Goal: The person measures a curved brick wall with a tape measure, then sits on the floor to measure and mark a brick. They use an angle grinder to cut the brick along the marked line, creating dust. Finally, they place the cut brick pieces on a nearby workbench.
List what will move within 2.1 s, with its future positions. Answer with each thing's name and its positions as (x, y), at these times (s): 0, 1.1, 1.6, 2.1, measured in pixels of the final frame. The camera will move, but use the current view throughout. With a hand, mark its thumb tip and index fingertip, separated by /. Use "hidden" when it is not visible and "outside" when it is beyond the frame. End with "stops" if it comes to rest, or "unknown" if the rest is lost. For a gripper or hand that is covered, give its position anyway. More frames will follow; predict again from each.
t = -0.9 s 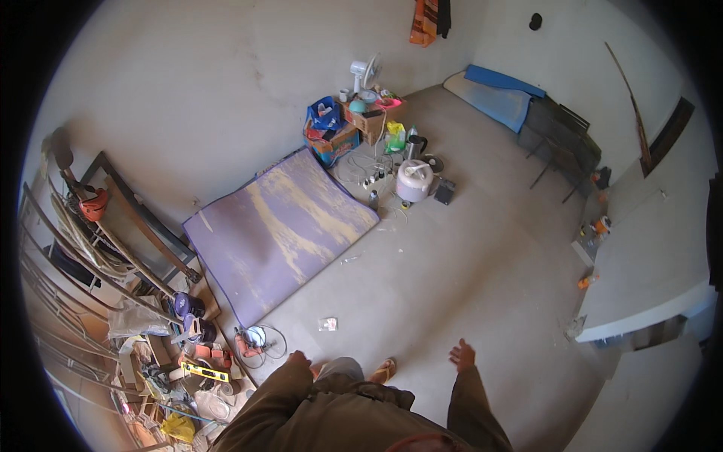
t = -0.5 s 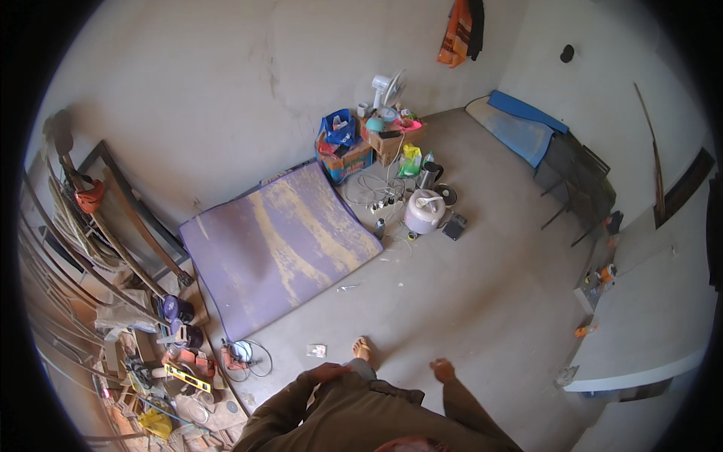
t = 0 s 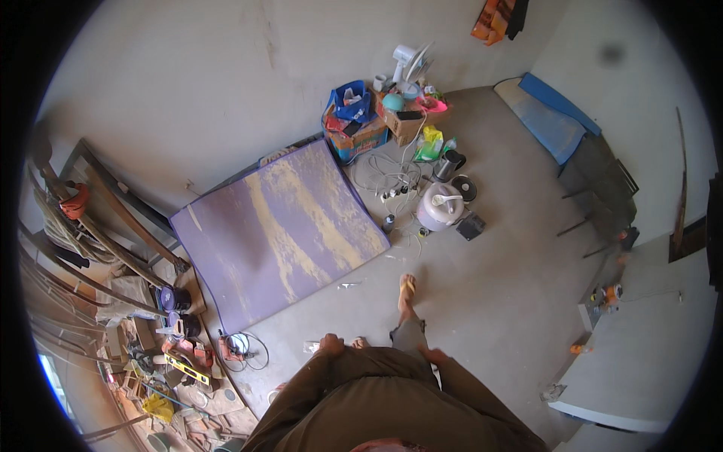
small dark bottle with black cap: (387, 224) (389, 231) (380, 225) (354, 241)
left hand: (342, 340)/(335, 341) (399, 314)/(389, 329) (399, 294)/(378, 293) (376, 255)/(339, 240)
right hand: (416, 349)/(422, 352) (390, 235)/(389, 233) (386, 235)/(383, 227) (372, 244)/(350, 214)

